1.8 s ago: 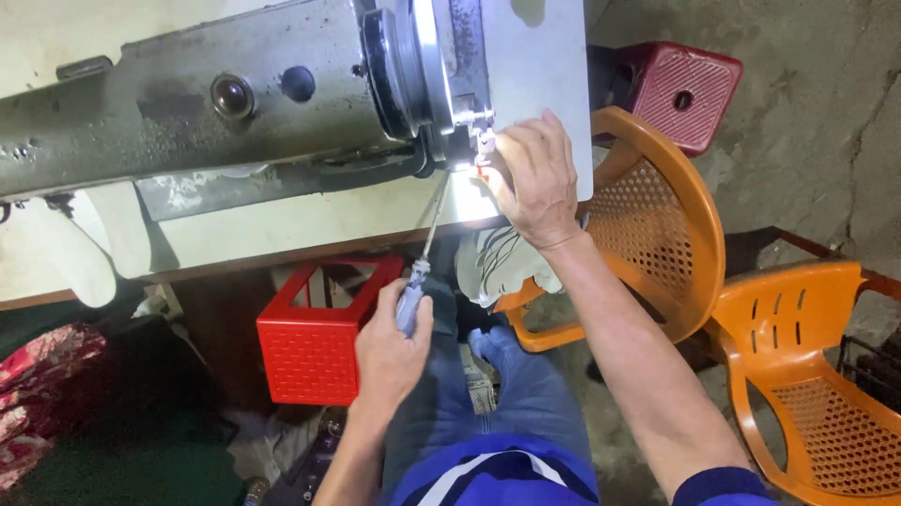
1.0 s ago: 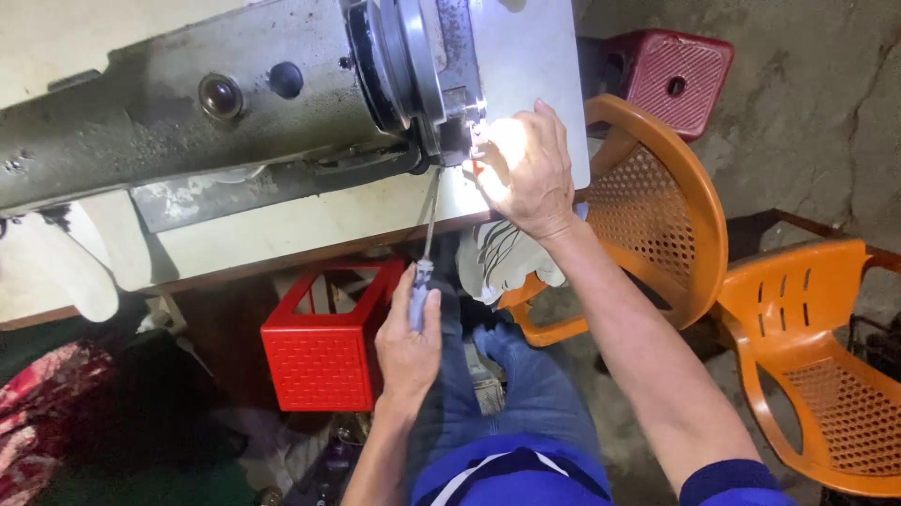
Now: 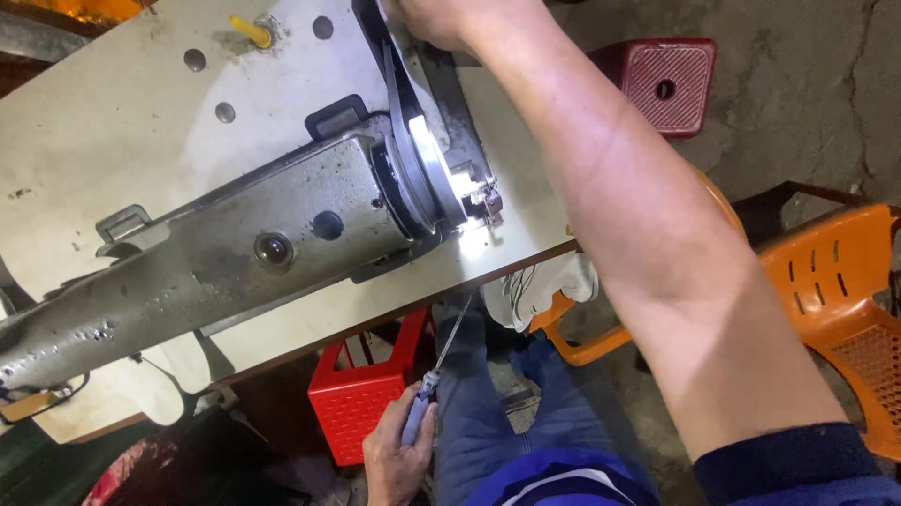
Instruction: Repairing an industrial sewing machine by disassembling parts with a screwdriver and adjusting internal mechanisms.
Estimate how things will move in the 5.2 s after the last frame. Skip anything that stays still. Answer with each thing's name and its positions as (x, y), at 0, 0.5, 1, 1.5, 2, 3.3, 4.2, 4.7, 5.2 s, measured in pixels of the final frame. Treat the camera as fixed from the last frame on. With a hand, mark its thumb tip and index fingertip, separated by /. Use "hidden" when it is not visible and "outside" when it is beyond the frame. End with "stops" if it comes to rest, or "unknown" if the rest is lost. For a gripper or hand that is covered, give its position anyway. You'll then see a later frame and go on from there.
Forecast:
blue-handled screwdriver: (432, 375) (425, 376) (432, 347) (439, 304) (446, 302) (438, 299) (456, 296) (474, 295) (475, 298)
left hand: (435, 412)/(418, 388) (429, 412)/(411, 389) (433, 392)/(412, 366) (436, 345)/(428, 317) (447, 340)/(440, 310) (438, 337)/(429, 310) (469, 335)/(453, 308) (492, 337)/(471, 299) (489, 338)/(472, 307)
right hand: outside/(454, 26) outside unknown

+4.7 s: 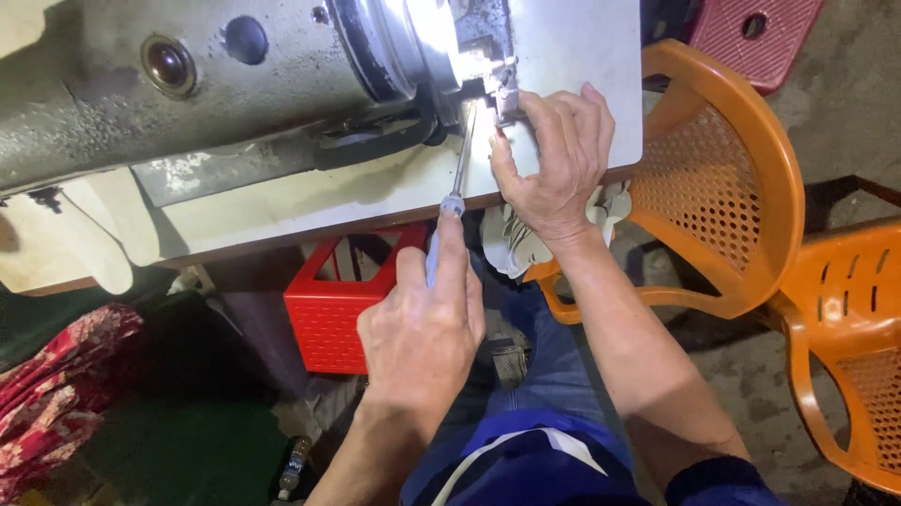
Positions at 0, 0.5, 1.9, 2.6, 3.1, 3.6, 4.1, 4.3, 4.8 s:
blue-handled screwdriver: (453, 204) (454, 209) (432, 169) (461, 141) (454, 147) (450, 128) (456, 124) (446, 135) (427, 164)
left hand: (466, 260)/(447, 207) (462, 261)/(448, 218) (414, 228)/(432, 160) (450, 158)/(455, 134) (533, 135)/(448, 123) (386, 163)/(385, 135) (433, 175)/(401, 188) (436, 162)/(425, 207) (444, 206)/(406, 187)
right hand: (500, 127)/(519, 100) (503, 128)/(517, 102) (507, 128)/(519, 103) (516, 114)/(516, 90) (444, 213)/(412, 185) (451, 132)/(424, 108) (500, 82)/(427, 84) (455, 88)/(390, 130) (441, 138)/(395, 146)

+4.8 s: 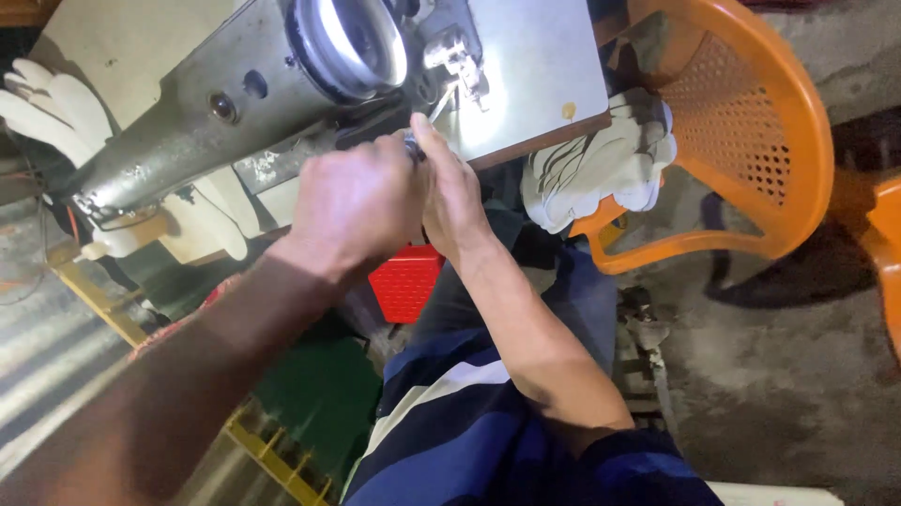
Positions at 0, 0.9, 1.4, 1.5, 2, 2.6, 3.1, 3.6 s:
blue-handled screwdriver: (415, 139) (435, 198) (551, 90) (546, 65) (549, 60) (557, 85) stops
left hand: (424, 171)/(403, 159) (424, 222)/(434, 247) (472, 272)/(467, 252) (468, 280)/(462, 264) (512, 353)/(509, 370) (479, 387)/(481, 412) (442, 347)/(463, 370) (379, 328)/(398, 336)
right hand: (419, 119)/(394, 128) (410, 195)/(430, 220) (526, 104)/(562, 104) (521, 74)/(561, 69) (537, 91)/(572, 18) (493, 186)/(536, 147) (377, 206)/(391, 202) (387, 172)/(400, 175)

